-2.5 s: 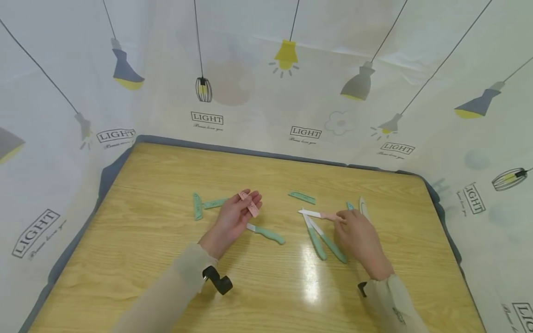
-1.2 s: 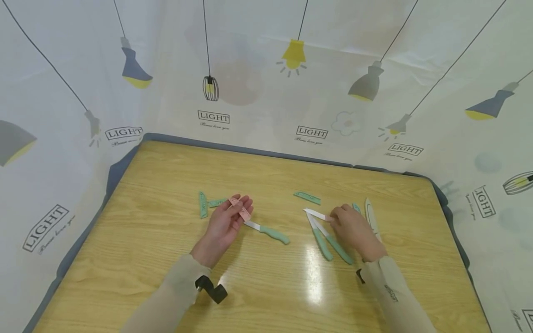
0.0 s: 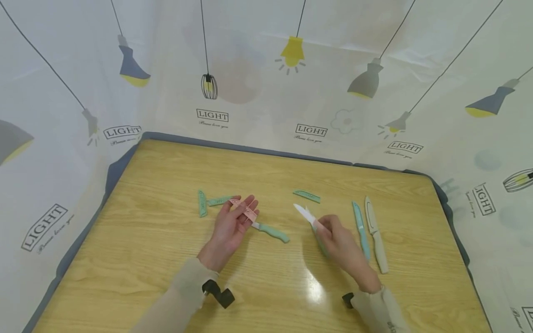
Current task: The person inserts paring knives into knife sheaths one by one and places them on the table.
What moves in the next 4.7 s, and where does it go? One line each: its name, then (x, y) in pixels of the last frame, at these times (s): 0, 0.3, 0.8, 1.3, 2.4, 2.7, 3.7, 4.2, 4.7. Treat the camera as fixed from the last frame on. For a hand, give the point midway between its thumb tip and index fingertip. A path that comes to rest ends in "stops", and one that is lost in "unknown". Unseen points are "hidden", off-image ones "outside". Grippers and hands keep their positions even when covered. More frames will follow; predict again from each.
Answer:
pink-handled paring knife: (314, 222) (304, 225) (294, 231) (289, 234) (287, 233) (286, 234) (284, 231) stops
pink knife sheath: (245, 210) (247, 208) (251, 209) (252, 209) (254, 210) (254, 210) (259, 211) stops
left hand: (244, 198) (248, 197) (253, 197) (254, 198) (256, 199) (256, 200) (262, 202) stops
right hand: (316, 223) (305, 225) (294, 230) (289, 232) (286, 231) (285, 231) (283, 228) stops

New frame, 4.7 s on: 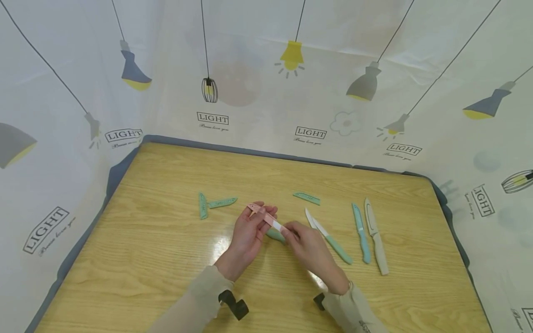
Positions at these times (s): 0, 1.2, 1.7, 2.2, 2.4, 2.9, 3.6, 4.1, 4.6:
pink-handled paring knife: (283, 229) (284, 226) (302, 226) (341, 224) (347, 225) stops
pink knife sheath: (262, 214) (270, 214) (291, 209) (333, 207) (342, 208) stops
left hand: (265, 204) (271, 202) (272, 201) (258, 199) (254, 200) (250, 201) (250, 201) (249, 198) (244, 201)
right hand: (281, 228) (284, 223) (301, 225) (335, 222) (342, 224) (347, 231) (345, 233) (358, 217) (349, 218)

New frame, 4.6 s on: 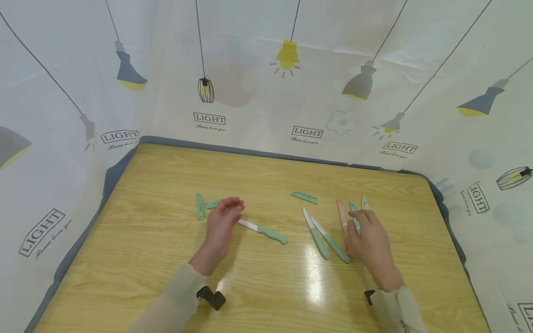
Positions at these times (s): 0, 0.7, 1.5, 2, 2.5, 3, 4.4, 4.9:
green knife sheath: (213, 204) (213, 204) (225, 201) (227, 200) (226, 192) (223, 192) (217, 208) (218, 209)
left hand: (242, 201) (228, 196) (230, 199) (230, 197) (231, 191) (228, 185) (223, 198) (223, 199)
right hand: (347, 216) (340, 217) (338, 219) (337, 219) (331, 219) (322, 218) (271, 219) (264, 227)

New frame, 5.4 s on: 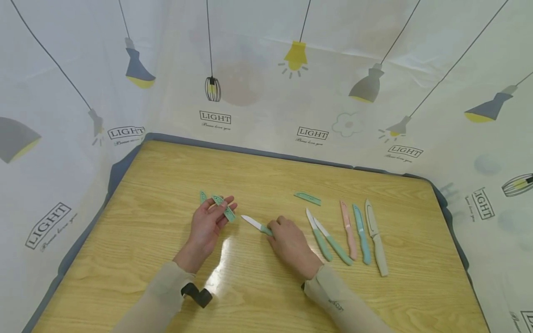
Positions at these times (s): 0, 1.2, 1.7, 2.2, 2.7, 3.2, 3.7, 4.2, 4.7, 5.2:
green-handled paring knife: (265, 229) (286, 229) (292, 231) (288, 236) (285, 237) (284, 236) (283, 234) (282, 233) stops
green knife sheath: (225, 208) (235, 206) (246, 206) (253, 205) (256, 205) (257, 206) (259, 207) (261, 208) (266, 211) (270, 213)
left hand: (228, 198) (238, 197) (250, 196) (256, 196) (259, 196) (260, 198) (263, 198) (264, 198) (269, 202) (272, 204)
right hand: (269, 229) (284, 230) (289, 231) (287, 235) (284, 237) (282, 235) (282, 233) stops

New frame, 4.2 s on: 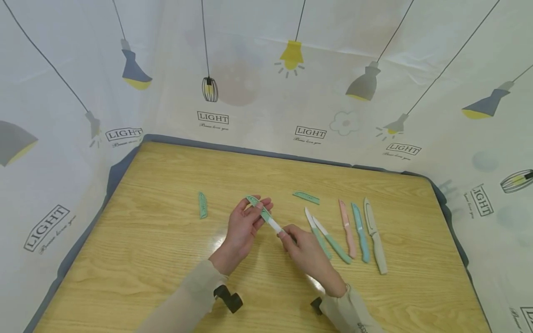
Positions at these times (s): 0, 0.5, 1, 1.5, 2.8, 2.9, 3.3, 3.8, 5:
green-handled paring knife: (281, 232) (280, 231) (282, 229) (283, 229) (318, 223) (325, 222) (338, 222) stops
green knife sheath: (259, 207) (264, 210) (269, 213) (270, 215) (311, 206) (319, 205) (331, 205) stops
left hand: (262, 198) (267, 201) (271, 203) (273, 206) (270, 206) (268, 206) (260, 205) (257, 206) (256, 208)
right hand: (280, 232) (279, 230) (280, 230) (280, 230) (314, 223) (320, 223) (334, 227) (331, 228) (319, 237)

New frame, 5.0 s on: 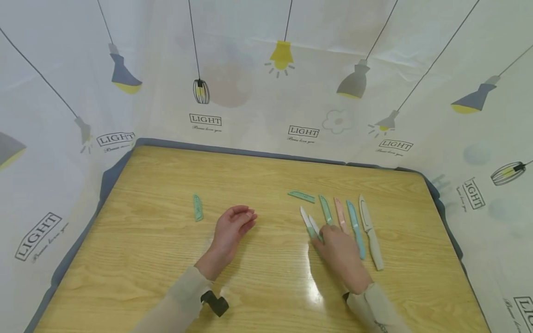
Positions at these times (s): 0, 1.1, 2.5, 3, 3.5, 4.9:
green knife sheath: (198, 207) (198, 207) (199, 206) (198, 201) (200, 198) (211, 205)
green-handled paring knife: (312, 232) (280, 234) stops
green-handled paring knife: (321, 238) (290, 239) stops
left hand: (251, 209) (239, 202) (204, 194) (200, 196) (204, 197) (214, 192)
right hand: (315, 235) (297, 226) (306, 224) (306, 224) (303, 227) (290, 234)

